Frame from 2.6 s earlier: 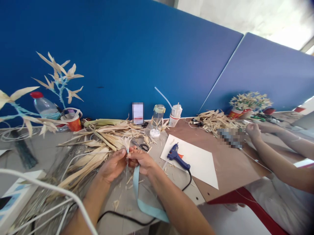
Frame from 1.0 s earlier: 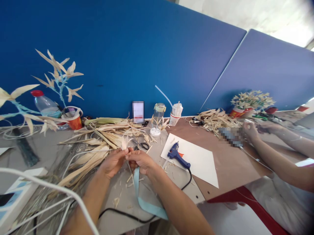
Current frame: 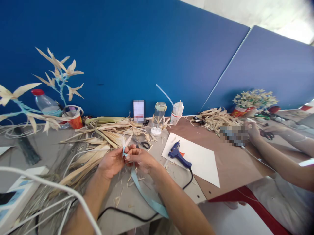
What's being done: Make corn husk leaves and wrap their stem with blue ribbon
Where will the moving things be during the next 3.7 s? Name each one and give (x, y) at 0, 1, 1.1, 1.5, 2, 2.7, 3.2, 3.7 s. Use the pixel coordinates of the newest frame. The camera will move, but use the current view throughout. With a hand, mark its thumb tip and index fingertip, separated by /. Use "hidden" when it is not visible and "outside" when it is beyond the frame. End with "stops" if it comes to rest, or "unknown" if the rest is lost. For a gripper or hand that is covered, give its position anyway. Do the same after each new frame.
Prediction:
right hand: (125, 158)/(129, 157) (126, 152)/(131, 154) (125, 153)/(131, 154) (128, 150)/(133, 154) (126, 149)/(133, 156) (130, 147)/(137, 154) (129, 154)/(132, 154) (128, 152)/(132, 154)

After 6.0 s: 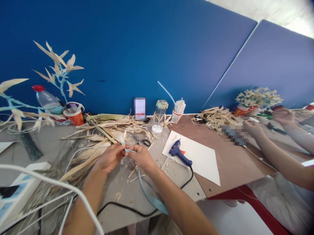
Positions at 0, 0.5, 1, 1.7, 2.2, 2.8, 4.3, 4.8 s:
right hand: (124, 153)/(128, 153) (126, 155)/(126, 156) (125, 155)/(127, 156) (125, 157)/(126, 158) (126, 157)/(127, 158) (126, 159)/(125, 160) (126, 160)/(129, 159) (126, 160)/(130, 159)

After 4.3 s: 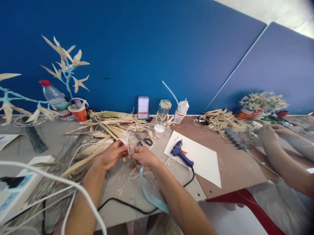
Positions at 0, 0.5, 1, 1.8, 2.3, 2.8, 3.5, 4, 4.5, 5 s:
light blue ribbon: (146, 193) (147, 194) (149, 192) (148, 192) (147, 192) (146, 191) (147, 191) (146, 193) (148, 193) (152, 185)
left hand: (131, 145)/(129, 146) (130, 145)/(128, 147) (128, 146)/(129, 149) (127, 143)/(126, 145) (127, 139)/(122, 143) (130, 141)/(128, 144) (129, 142)/(128, 145) (128, 143)/(130, 143) (130, 143)/(128, 147) (130, 143)/(126, 147)
right hand: (129, 157)/(131, 157) (129, 157)/(132, 157) (132, 152)/(135, 155) (129, 161)/(132, 158) (124, 153)/(128, 156) (124, 153)/(130, 154) (125, 155)/(131, 155) (129, 149)/(131, 151) (125, 155)/(131, 154) (131, 151)/(131, 152)

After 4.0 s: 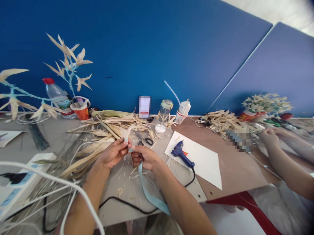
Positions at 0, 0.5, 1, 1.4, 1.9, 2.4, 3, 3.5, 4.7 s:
light blue ribbon: (147, 193) (148, 193) (152, 185) stops
left hand: (130, 142)/(131, 142) (131, 142)/(129, 146) (131, 143)/(128, 146) (134, 147)/(130, 148) (134, 147)/(131, 147) (132, 142)/(130, 144) stops
right hand: (131, 148)/(132, 150) (126, 154)/(132, 153) (132, 150)/(132, 151) (132, 154)/(131, 156) (134, 155)/(134, 155) (134, 157)/(135, 155) (131, 158)/(136, 155) (129, 151)/(132, 153) (131, 152)/(132, 153)

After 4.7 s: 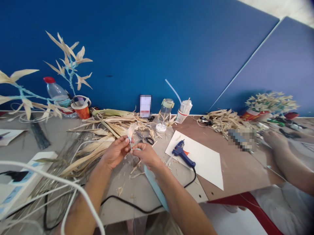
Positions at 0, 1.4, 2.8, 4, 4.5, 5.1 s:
corn husk leaf cluster on wire stem: (130, 135) (130, 132) (135, 131) stops
light blue ribbon: (154, 184) (158, 184) (145, 182) (145, 181) (148, 186) (148, 186)
small corn husk leaf sprig: (164, 118) (164, 118) (164, 118) hidden (141, 132) (142, 132)
left hand: (131, 140)/(132, 139) (134, 143)/(132, 144) (138, 144)/(135, 145) stops
right hand: (131, 152)/(132, 152) (134, 145)/(140, 149) (167, 125)/(166, 126) unknown

